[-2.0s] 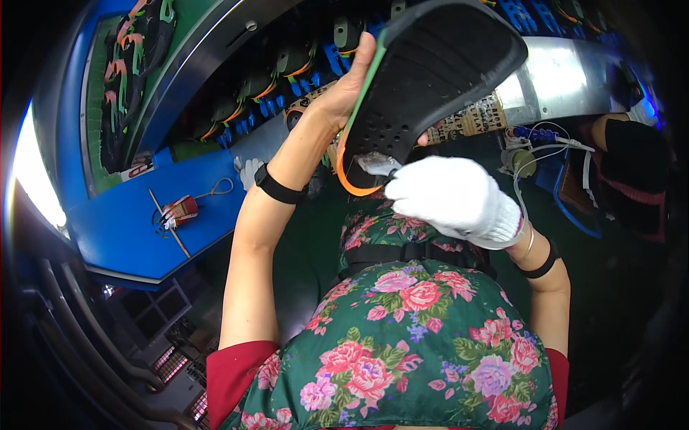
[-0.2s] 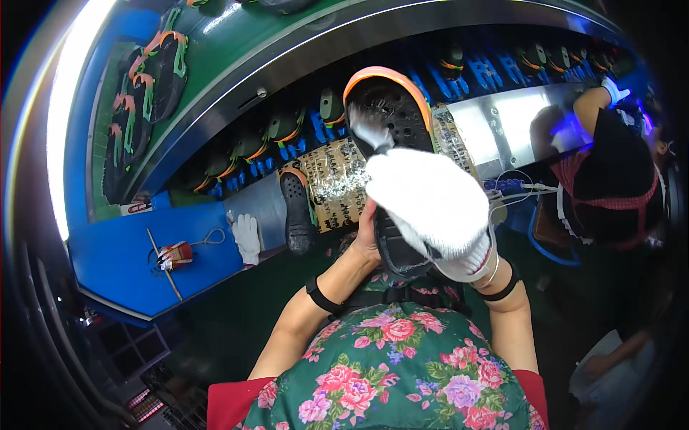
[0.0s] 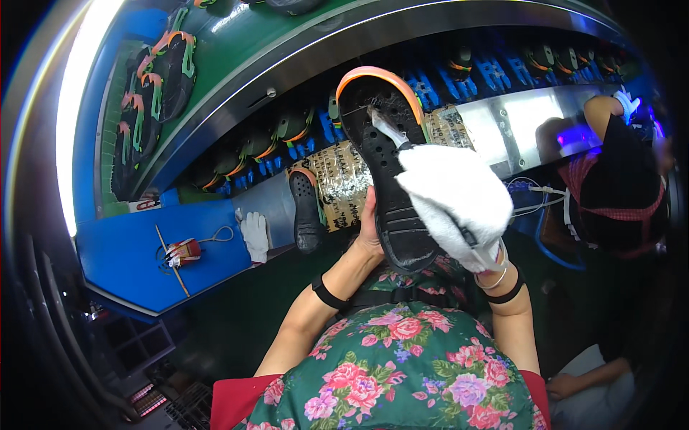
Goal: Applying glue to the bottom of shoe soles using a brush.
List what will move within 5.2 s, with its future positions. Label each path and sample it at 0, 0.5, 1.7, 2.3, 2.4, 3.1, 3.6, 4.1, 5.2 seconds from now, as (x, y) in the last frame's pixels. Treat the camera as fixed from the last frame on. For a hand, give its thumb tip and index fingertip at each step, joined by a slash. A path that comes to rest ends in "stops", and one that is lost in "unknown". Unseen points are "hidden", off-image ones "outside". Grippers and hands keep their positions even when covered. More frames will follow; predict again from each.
glue brush with feed tube: (402, 143) (384, 175) (396, 179) (394, 191) (389, 207) (401, 200) (399, 222) (434, 131) (405, 192)
black sole with orange-green trim: (388, 172) (376, 147) (347, 118) (364, 112) (370, 111) (431, 135) (421, 125) (406, 151) hidden
left hand: (355, 182)/(409, 173) (349, 163)/(406, 155) (317, 130)/(393, 99) (312, 128)/(395, 101) (318, 124)/(398, 102) (361, 124)/(400, 128) (366, 123)/(407, 129) (363, 147)/(413, 152) (193, 74)/(214, 51)
right hand: (425, 212)/(410, 183) (406, 211)/(394, 199) (409, 220)/(398, 212) (413, 221)/(407, 213) (404, 240)/(398, 232) (421, 236)/(409, 226) (425, 240)/(423, 229) (449, 178)/(430, 160) (424, 193)/(420, 181)

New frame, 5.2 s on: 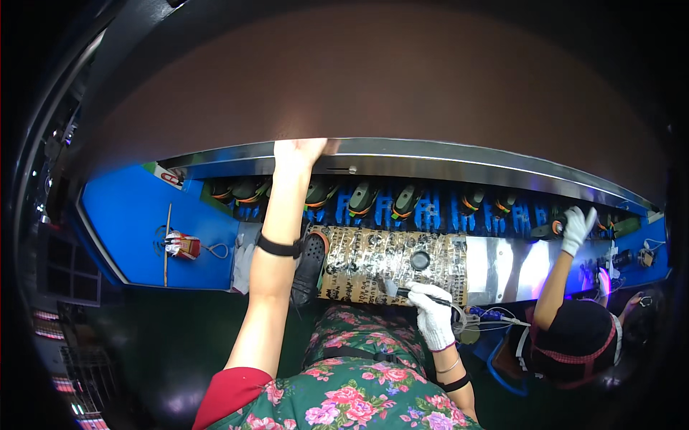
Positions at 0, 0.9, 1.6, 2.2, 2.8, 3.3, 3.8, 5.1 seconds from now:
glue brush with feed tube: (401, 291) (453, 293) (420, 273) (433, 269) (450, 259) (434, 265) (423, 281) (413, 301)
black sole with orange-green trim: hidden (352, 169) (383, 302) (411, 293) (416, 291) (416, 270) (404, 266) (401, 243)
left hand: (287, 106)/(312, 97) (279, 173)/(268, 163) (352, 240)/(401, 261) (370, 254)/(418, 259) (364, 257)/(421, 261) (375, 259)/(417, 261) (358, 239)/(416, 250) (341, 215)/(423, 242)
right hand: (415, 297)/(416, 287) (463, 307)/(468, 297) (435, 292)/(436, 275) (434, 291)/(440, 282) (440, 298)/(445, 281) (426, 306)/(427, 290) (422, 314)/(423, 304) (413, 329)/(415, 322)

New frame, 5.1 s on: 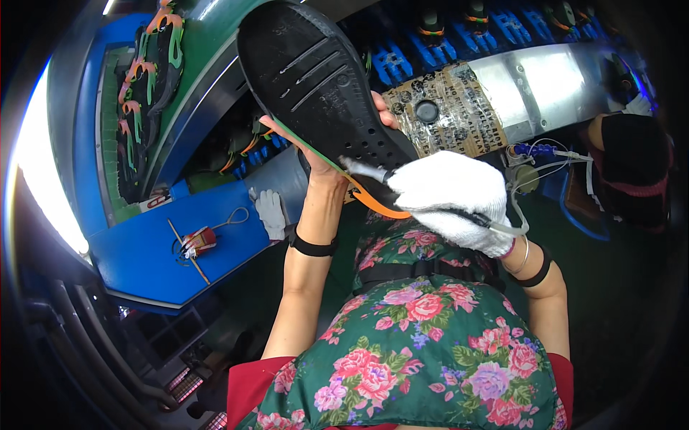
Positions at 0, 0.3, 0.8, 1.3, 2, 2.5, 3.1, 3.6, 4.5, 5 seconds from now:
glue brush with feed tube: (385, 176) (390, 182) (396, 185) (395, 179) (390, 188) (405, 205) (393, 207) (430, 132) (408, 98) (399, 90)
black sole with orange-green trim: (326, 113) (311, 109) (307, 101) (315, 95) (333, 85) (354, 89) (396, 99) (400, 134) (400, 127) (405, 134)
left hand: (254, 129)/(366, 95) (255, 126)/(353, 95) (279, 113)/(349, 86) (273, 114)/(356, 76) (245, 108)/(355, 58) (254, 93)/(367, 46) (322, 56)/(423, 74) (370, 105)/(415, 118) (347, 148)/(412, 128) (365, 155)/(418, 141)
right hand: (408, 214)/(398, 206) (412, 210)/(409, 203) (417, 222)/(412, 211) (417, 212)/(411, 203) (414, 233)/(398, 220) (427, 214)/(426, 208) (416, 234)/(403, 228) (452, 151)/(448, 141) (439, 156)/(416, 137) (431, 154)/(408, 130)

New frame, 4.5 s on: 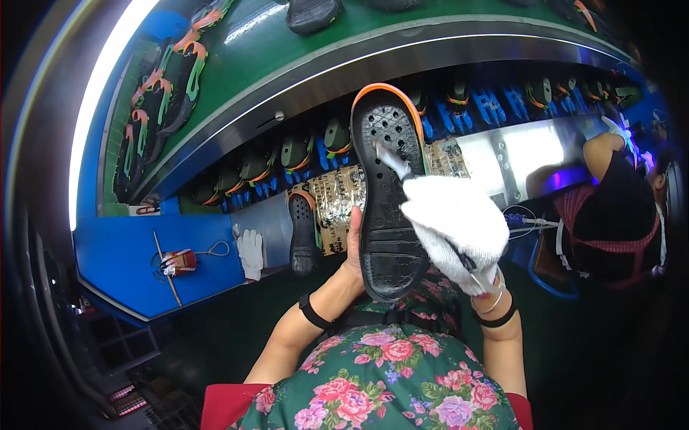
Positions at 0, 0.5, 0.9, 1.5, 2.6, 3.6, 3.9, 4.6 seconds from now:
glue brush with feed tube: (406, 173) (401, 166) (401, 165) (396, 187) (405, 178) (403, 228) (396, 245) (399, 236)
black sole with orange-green trim: (389, 193) (392, 200) (379, 185) (363, 161) (372, 159) (375, 147) (396, 162) (417, 153)
left hand: (340, 205)/(399, 195) (354, 214)/(402, 207) (339, 199)/(392, 190) (323, 168)/(402, 145) (330, 164)/(404, 143) (323, 153)/(404, 128) (338, 155)/(422, 145) (361, 148)/(405, 150)
right hand: (422, 221)/(408, 204) (417, 219)/(404, 198) (410, 213)/(400, 199) (406, 226)/(400, 221) (415, 224)/(405, 213) (418, 256)/(416, 251) (419, 271)/(409, 262) (416, 258)/(417, 252)

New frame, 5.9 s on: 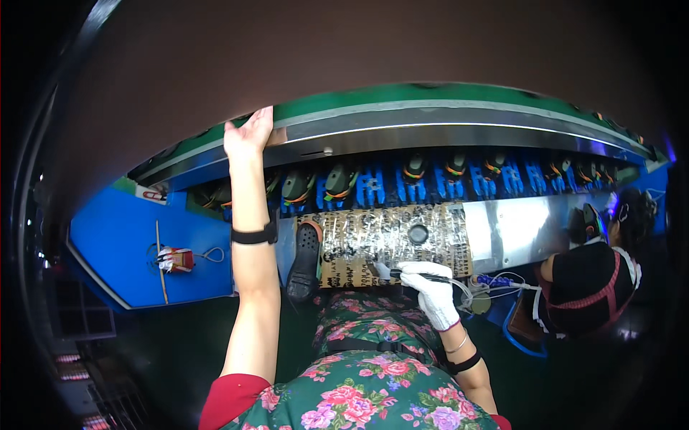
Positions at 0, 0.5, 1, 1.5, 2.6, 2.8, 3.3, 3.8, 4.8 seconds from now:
glue brush with feed tube: (394, 273) (415, 271) (427, 265) (418, 258) (412, 247) (430, 233) (392, 258) (368, 245) (338, 269)
black sole with orange-green trim: hidden (330, 85) (343, 270) (397, 291) (416, 256) (412, 258) (392, 243) (360, 228) (325, 202)
left hand: (226, 120)/(266, 99) (304, 104)/(301, 88) (324, 192)/(342, 207) (363, 252)/(419, 278) (377, 241)/(423, 242) (364, 241)/(414, 230) (344, 237)/(406, 233) (313, 212)/(381, 218) (279, 199)/(352, 213)
right hand: (407, 279)/(405, 269) (428, 279)/(429, 265) (443, 278)/(442, 264) (432, 272)/(432, 258) (425, 275)/(423, 266) (435, 272)/(433, 256) (406, 289)/(403, 278) (376, 286)/(366, 269) (345, 297)/(343, 289)

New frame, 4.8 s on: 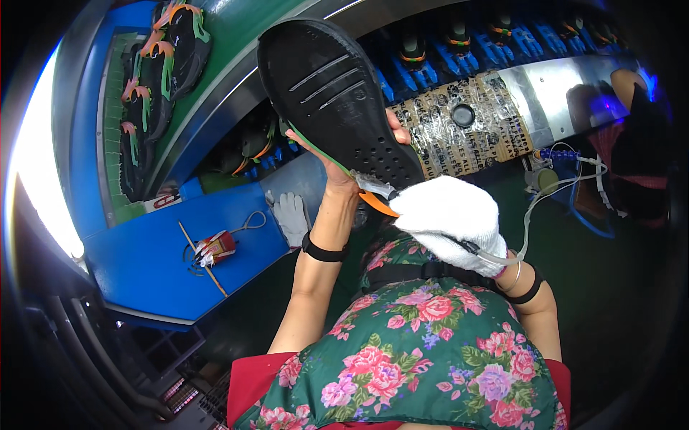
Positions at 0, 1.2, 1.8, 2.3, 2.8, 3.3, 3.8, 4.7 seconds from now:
glue brush with feed tube: (391, 195) (419, 192) (433, 195) (417, 217) (418, 213) (463, 150) (488, 154) (487, 107)
black sole with orange-green trim: (342, 118) (364, 99) (366, 105) (431, 118) (438, 143) (426, 141) (443, 142) (455, 143)
left hand: (286, 139)/(382, 118) (279, 129)/(394, 89) (286, 125)/(412, 114) (343, 95)/(437, 93) (406, 95)/(443, 125) (403, 130)/(440, 127) (379, 126)/(453, 129) (419, 140)/(473, 140)
right hand: (411, 225)/(406, 219) (436, 221)/(437, 218) (450, 223)/(448, 217) (431, 251)/(420, 246) (437, 238)/(429, 236) (482, 163)/(476, 148) (499, 186)/(501, 176) (490, 176)/(483, 146)

